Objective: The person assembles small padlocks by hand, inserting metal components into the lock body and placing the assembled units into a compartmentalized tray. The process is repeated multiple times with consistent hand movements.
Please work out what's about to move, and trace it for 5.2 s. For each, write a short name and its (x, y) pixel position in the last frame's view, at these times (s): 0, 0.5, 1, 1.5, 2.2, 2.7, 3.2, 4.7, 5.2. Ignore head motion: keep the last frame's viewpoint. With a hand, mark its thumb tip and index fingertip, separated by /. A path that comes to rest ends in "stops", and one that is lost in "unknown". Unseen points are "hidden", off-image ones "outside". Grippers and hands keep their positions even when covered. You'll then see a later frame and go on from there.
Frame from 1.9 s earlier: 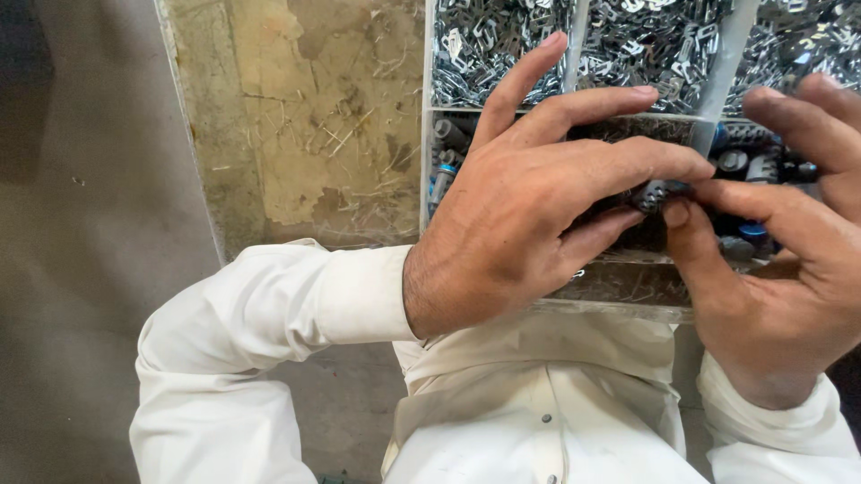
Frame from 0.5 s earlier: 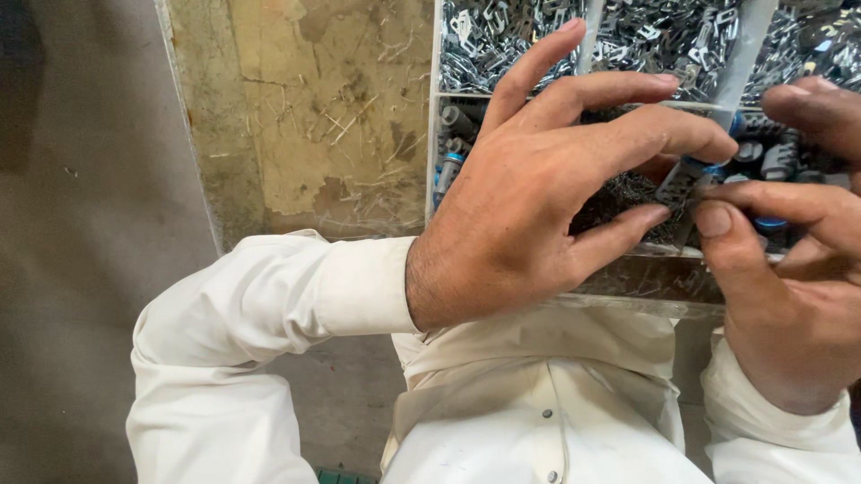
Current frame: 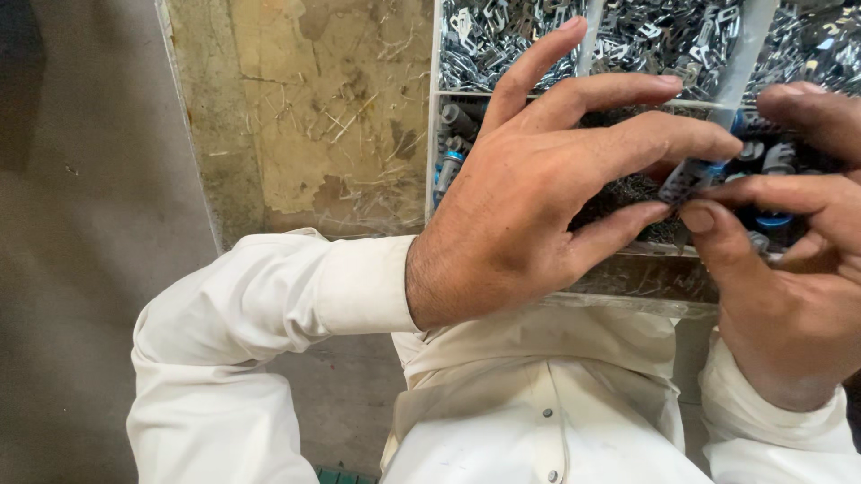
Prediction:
grey lock cylinder with blue cap: (690, 179) (693, 184) (693, 167) (691, 197) (691, 198) (689, 158) (688, 185) (696, 147) (682, 138)
left hand: (660, 216)/(721, 149) (659, 224)/(723, 156) (660, 201)/(726, 135) (667, 229)/(726, 153) (670, 235)/(724, 156) (667, 200)/(725, 124) (669, 225)/(723, 144) (661, 183)/(723, 102) (651, 184)/(715, 101)
right hand: (678, 205)/(715, 199) (686, 203)/(716, 199) (663, 218)/(696, 195) (725, 197)/(736, 191) (725, 212)/(741, 207) (671, 220)/(698, 195) (714, 192)/(731, 196) (732, 180)/(758, 134) (805, 240)/(831, 195)

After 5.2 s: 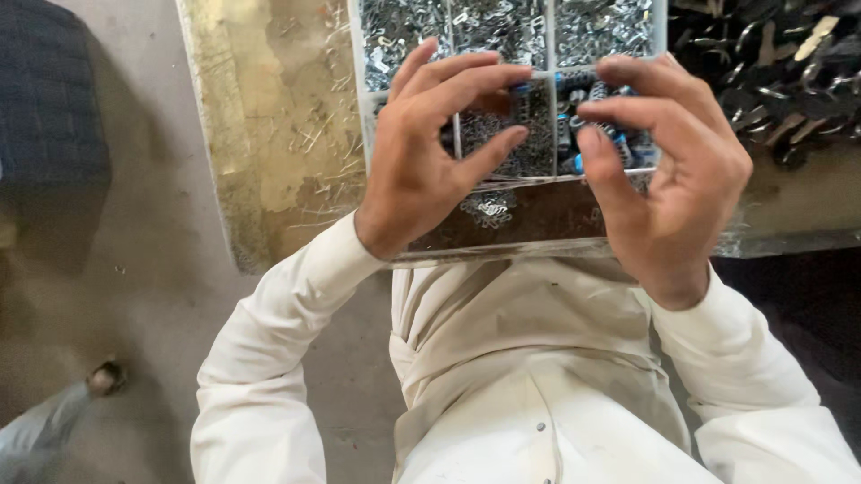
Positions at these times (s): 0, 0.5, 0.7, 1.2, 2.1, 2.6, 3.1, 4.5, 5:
grey lock cylinder with blue cap: (519, 102) (580, 323) (561, 317) (552, 311) (543, 285) (542, 278) (540, 275) (450, 277) (500, 280)
black-headed keys on a ring: hidden (727, 143) (835, 165) (625, 134) (613, 147) stops
small metal lock wafer: hidden hidden hidden hidden hidden (565, 283) (561, 281) (463, 266) (524, 281)
left hand: (517, 137)/(523, 75) (575, 351)/(577, 298) (560, 350)/(561, 297) (552, 342)/(553, 290) (543, 311)/(541, 262) (547, 305)/(544, 254) (541, 304)/(537, 251) (459, 300)/(445, 256) (505, 307)/(494, 256)
right hand: (593, 139)/(603, 113) (735, 168)/(741, 134) (766, 160)/(792, 121) (640, 149)/(634, 129) (606, 248)/(612, 224) (570, 285)/(583, 272) (564, 279)/(573, 267) (475, 270)/(469, 255) (526, 281)/(529, 265)

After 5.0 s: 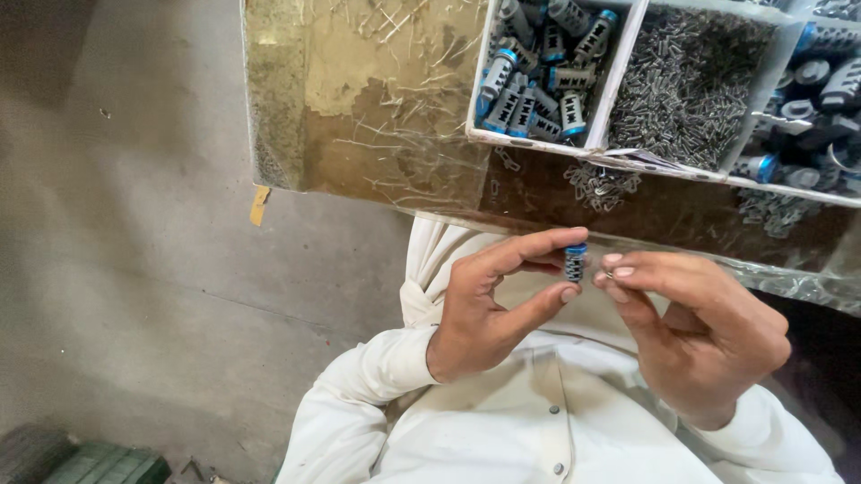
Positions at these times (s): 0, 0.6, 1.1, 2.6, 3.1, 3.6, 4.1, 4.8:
grey lock cylinder with blue cap: (574, 263) (584, 266) (613, 276) (626, 279) (627, 277) (627, 276) (617, 275) (569, 262)
left hand: (571, 296)/(576, 233) (577, 297)/(585, 234) (606, 306)/(619, 250) (612, 310)/(636, 248) (614, 309)/(630, 248) (615, 308)/(629, 245) (604, 308)/(622, 245) (571, 292)/(570, 231)
right hand: (606, 273)/(619, 256) (607, 281)/(610, 262) (710, 251)/(724, 228) (635, 291)/(653, 278) (696, 256)/(709, 252) (642, 283)/(663, 271) (627, 286)/(648, 278) (622, 246)/(630, 223)

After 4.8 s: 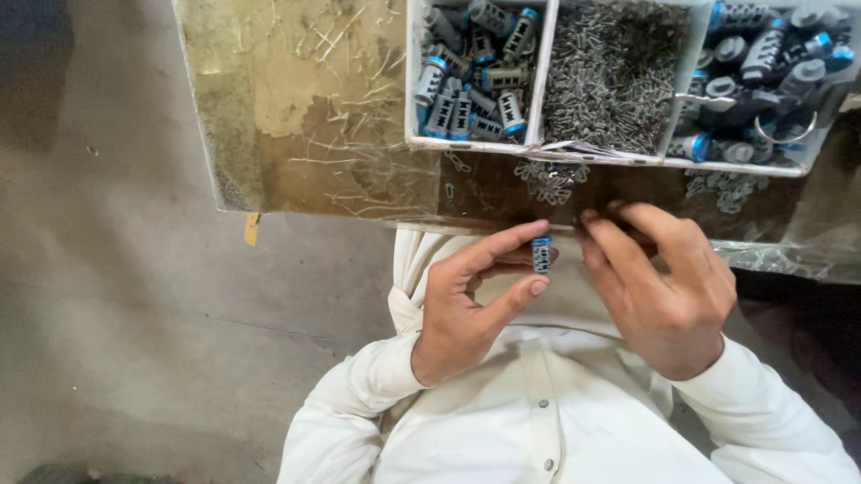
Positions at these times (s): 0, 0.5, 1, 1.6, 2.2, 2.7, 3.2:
grey lock cylinder with blue cap: (541, 255) (574, 267) (580, 270) (586, 270) (593, 275) (605, 284) (593, 278)
small metal lock wafer: hidden hidden hidden hidden (656, 234) (617, 268) hidden
left hand: (545, 285)/(540, 224) (568, 298)/(572, 235) (576, 305)/(583, 238) (580, 305)/(586, 242) (586, 305)/(596, 245) (597, 316)/(603, 258) (584, 312)/(593, 248)
right hand: (592, 235)/(595, 212) (598, 270)/(617, 250) (601, 284)/(610, 268) (622, 290)/(621, 268) (651, 252)/(667, 237) (623, 282)/(637, 266) (604, 293)/(617, 278)

